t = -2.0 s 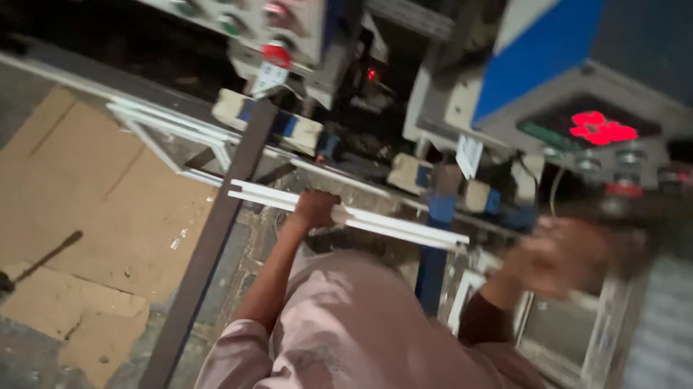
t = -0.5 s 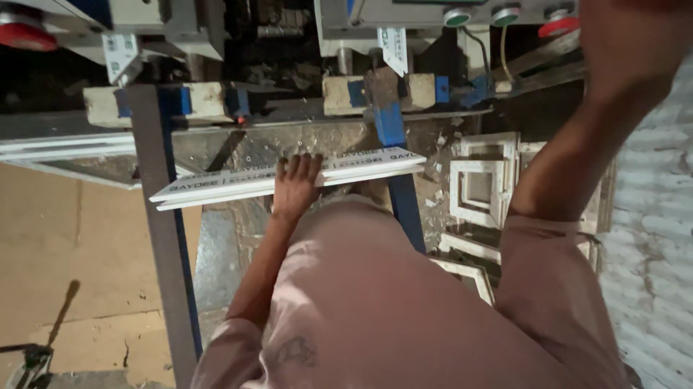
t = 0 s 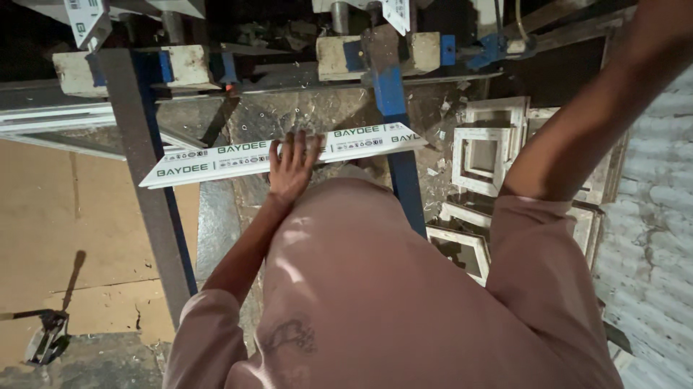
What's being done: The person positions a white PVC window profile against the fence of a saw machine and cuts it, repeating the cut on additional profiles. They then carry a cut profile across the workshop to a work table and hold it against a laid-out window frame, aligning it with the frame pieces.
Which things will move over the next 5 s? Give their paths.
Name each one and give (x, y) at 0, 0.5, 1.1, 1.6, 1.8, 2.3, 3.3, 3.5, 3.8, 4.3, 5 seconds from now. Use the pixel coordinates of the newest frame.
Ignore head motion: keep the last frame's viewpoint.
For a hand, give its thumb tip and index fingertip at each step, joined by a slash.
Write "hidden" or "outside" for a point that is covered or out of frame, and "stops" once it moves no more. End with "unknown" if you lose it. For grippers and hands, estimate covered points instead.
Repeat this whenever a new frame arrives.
white mitred PVC profile with green lettering: (284, 155) (255, 146) (267, 134) stops
small flat knife blade: hidden hidden (409, 122) (406, 125) (405, 126) (410, 130) (438, 143) (423, 129) (413, 118) (414, 109) (414, 108)
left hand: (307, 156)/(315, 133) (284, 135)/(292, 118) (299, 136)/(304, 114) (294, 134)/(302, 111) (295, 135)/(304, 113) (296, 135)/(302, 112) (296, 136)/(303, 114) (293, 138)/(303, 115) (297, 137)/(303, 112) stops

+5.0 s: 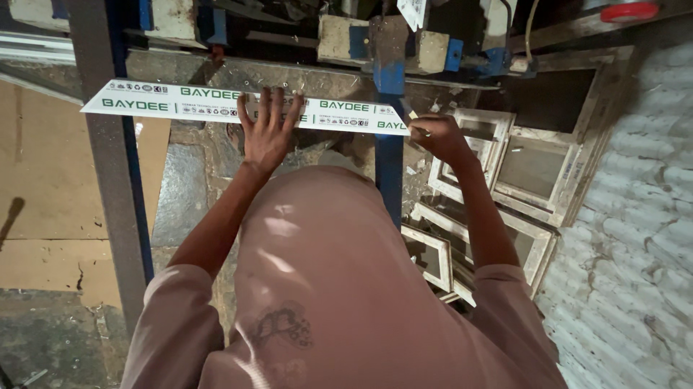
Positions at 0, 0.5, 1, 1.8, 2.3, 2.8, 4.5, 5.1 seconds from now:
white mitred PVC profile with green lettering: (251, 108) (245, 104) (190, 210) outside outside outside outside outside
small flat knife blade: (409, 110) (407, 109) (357, 152) (111, 379) hidden hidden hidden hidden
left hand: (286, 122)/(297, 91) (290, 113)/(296, 83) (238, 200)/(238, 178) outside outside outside outside outside
right hand: (410, 130)/(411, 127) (414, 128)/(411, 121) (367, 171)/(367, 167) (139, 386)/(115, 378) outside outside outside outside

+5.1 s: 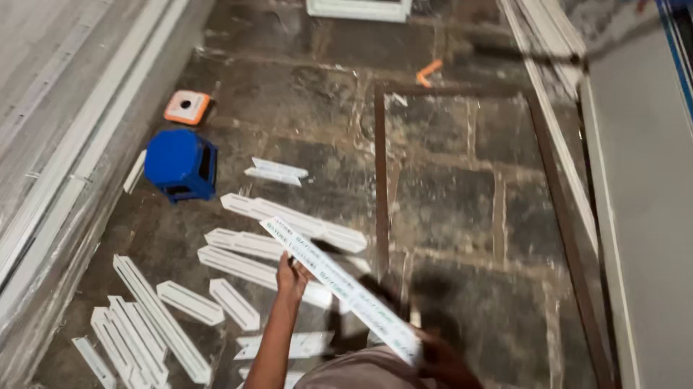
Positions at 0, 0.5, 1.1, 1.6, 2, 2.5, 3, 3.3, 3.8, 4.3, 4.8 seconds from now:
white mitred PVC profile with green lettering: (342, 286) (295, 173) (300, 15) outside outside outside outside outside outside outside outside
small flat knife blade: hidden hidden (364, 7) outside outside outside outside outside outside outside outside
left hand: (291, 256)/(297, 253) (274, 164)/(288, 155) (289, 0)/(303, 4) outside outside outside outside outside outside outside outside
right hand: (413, 374)/(401, 328) (398, 201)/(386, 180) (366, 19)/(364, 12) outside outside outside outside outside outside outside outside

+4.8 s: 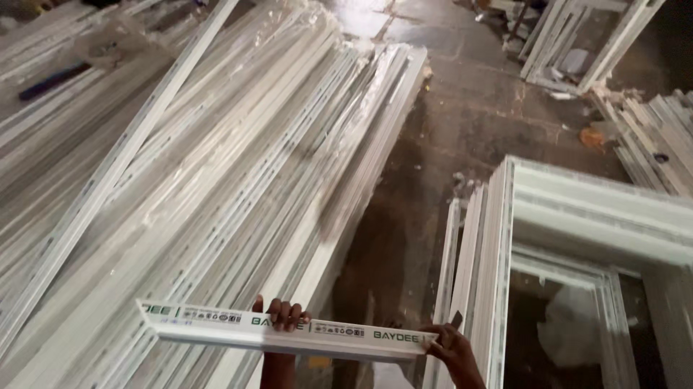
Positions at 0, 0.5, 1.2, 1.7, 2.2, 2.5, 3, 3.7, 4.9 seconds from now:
white mitred PVC profile with green lettering: (290, 331) (328, 182) (417, 61) outside outside outside outside outside outside
small flat knife blade: (455, 322) (467, 154) hidden hidden outside outside outside outside outside
left hand: (260, 298)/(271, 321) (301, 160)/(315, 173) (408, 32)/(421, 30) outside outside outside outside outside outside
right hand: (426, 337)/(425, 328) (444, 165)/(450, 169) (506, 73)/(502, 76) outside outside outside outside outside outside

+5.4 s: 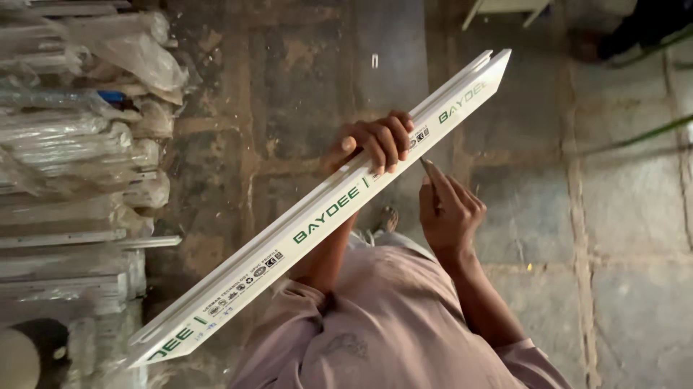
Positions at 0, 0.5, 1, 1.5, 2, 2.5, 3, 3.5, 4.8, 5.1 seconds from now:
white mitred PVC profile with green lettering: (327, 211) outside outside outside outside outside outside outside outside outside
small flat knife blade: (426, 169) outside outside hidden hidden hidden outside outside outside outside
left hand: (346, 141)/(377, 174) outside outside outside outside outside outside outside outside outside
right hand: (430, 179)/(430, 161) outside outside outside outside outside outside outside outside outside

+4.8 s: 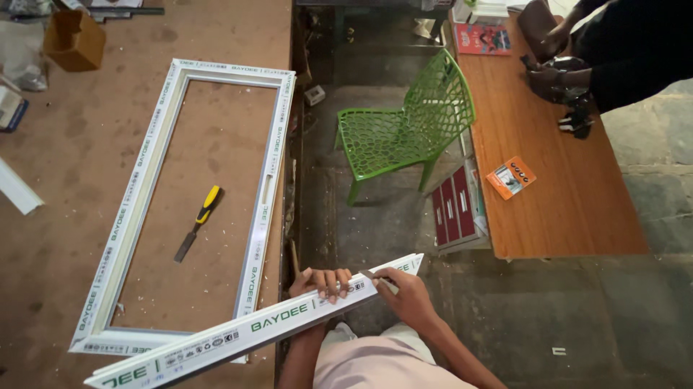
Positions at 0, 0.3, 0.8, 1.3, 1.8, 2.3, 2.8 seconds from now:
white mitred PVC profile with green lettering: (265, 324) (258, 321) (274, 307) (275, 317) (268, 330) (256, 340) (255, 350)
small flat knife blade: (374, 277) (374, 277) (377, 272) (373, 276) (368, 281) (359, 285) (370, 286)
left hand: (306, 268)/(320, 297) (301, 267)/(312, 297) (303, 260)/(313, 291) (286, 270)/(296, 302) (282, 280)/(293, 314) (272, 289)/(284, 322) (283, 290)/(296, 323)
right hand: (377, 282)/(377, 276) (376, 284)/(378, 277) (375, 277)/(381, 272) (373, 282)/(379, 276) (369, 290)/(375, 283) (361, 293)/(368, 286) (371, 296)/(378, 288)

